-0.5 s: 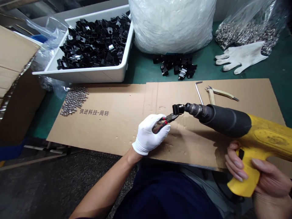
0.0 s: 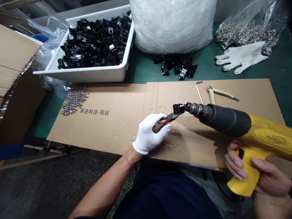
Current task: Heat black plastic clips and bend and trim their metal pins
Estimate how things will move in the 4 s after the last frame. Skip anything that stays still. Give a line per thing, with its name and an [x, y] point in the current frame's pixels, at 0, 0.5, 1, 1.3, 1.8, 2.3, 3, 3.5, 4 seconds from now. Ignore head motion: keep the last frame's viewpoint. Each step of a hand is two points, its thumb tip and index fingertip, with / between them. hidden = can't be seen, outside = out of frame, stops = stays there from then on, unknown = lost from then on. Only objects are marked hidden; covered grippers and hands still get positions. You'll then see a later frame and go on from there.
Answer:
yellow heat gun: [252, 130] [252, 130] [239, 132] [239, 133] [237, 133] [238, 132] stops
red-handled pliers: [165, 122] [165, 122] [164, 119] [168, 119] [171, 117] [172, 118] stops
black plastic clip: [179, 109] [179, 109] [172, 107] [174, 108] [177, 106] [178, 107] stops
left hand: [168, 125]/[166, 117] [168, 125]/[166, 118] [166, 123]/[161, 115] [171, 122]/[164, 115] [175, 119]/[168, 113] stops

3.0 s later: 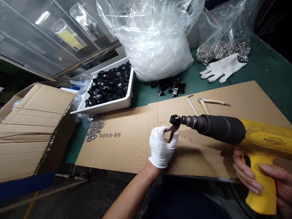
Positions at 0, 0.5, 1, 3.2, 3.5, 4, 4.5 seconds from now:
yellow heat gun: [250, 135] [250, 135] [251, 135] outside outside stops
red-handled pliers: [172, 131] [172, 132] [173, 131] [172, 172] [172, 172] [170, 174] [174, 182]
black plastic clip: [175, 120] [176, 121] [176, 120] [173, 155] [175, 157] [174, 159] [180, 167]
metal hex key: [193, 105] [193, 105] [193, 105] [193, 105] [193, 105] [191, 102] [202, 124]
left hand: [175, 133]/[167, 129] [175, 133]/[167, 129] [175, 133]/[167, 129] [165, 167]/[182, 181] [167, 171]/[182, 183] [166, 175]/[177, 184] [174, 183]/[178, 187]
right hand: [260, 163]/[239, 156] [260, 163]/[240, 156] [261, 162]/[241, 155] [257, 130]/[264, 110] [204, 114]/[206, 103] [194, 109]/[192, 103] [203, 130]/[202, 127]

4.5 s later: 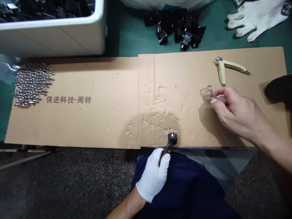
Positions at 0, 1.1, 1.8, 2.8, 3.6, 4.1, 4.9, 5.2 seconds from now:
metal hex key: [213, 93] [184, 132] [184, 134] [183, 140] [185, 134] [186, 137] [189, 134] [187, 132]
left hand: [166, 154]/[168, 155] [169, 153]/[165, 161] [168, 152]/[169, 161] [167, 151]/[169, 161] [167, 152]/[165, 159] [170, 153]/[172, 155] [171, 151]/[170, 160] [171, 151]/[170, 160]
right hand: [214, 101]/[212, 97] [191, 140]/[187, 145] [189, 142]/[187, 150] [186, 151]/[179, 146] [189, 138]/[186, 150] [192, 142]/[183, 146] [193, 140]/[194, 152] [192, 136]/[197, 150]

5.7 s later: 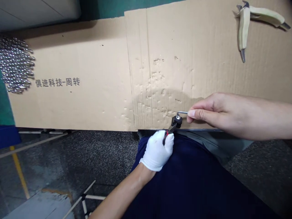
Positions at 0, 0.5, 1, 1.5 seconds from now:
metal hex key: [184, 113] [187, 112] [188, 111] [190, 114]
right hand: [188, 118]/[198, 130] [194, 116]/[202, 127] [196, 115]/[205, 126] [193, 116]/[199, 127]

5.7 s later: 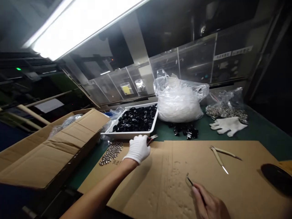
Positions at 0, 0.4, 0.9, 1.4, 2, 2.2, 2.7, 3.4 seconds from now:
red-handled pliers: [151, 139] [172, 133] hidden hidden hidden hidden [179, 144] [187, 182]
metal hex key: [190, 181] [192, 179] [193, 177] [193, 178] [194, 177] [195, 178] [200, 175] [220, 173]
black plastic clip: hidden hidden hidden hidden hidden hidden [191, 140] [196, 169]
left hand: [148, 146]/[146, 140] [169, 136]/[169, 131] [176, 125]/[175, 127] [178, 123]/[177, 124] [177, 125]/[176, 127] [174, 127]/[173, 129] [176, 148]/[175, 144] [195, 186]/[197, 192]
right hand: [197, 193]/[192, 188] [199, 189]/[192, 186] [201, 186]/[193, 185] [201, 186]/[193, 184] [201, 185]/[194, 184] [201, 186]/[194, 184] [205, 183]/[199, 180] [222, 181]/[221, 173]

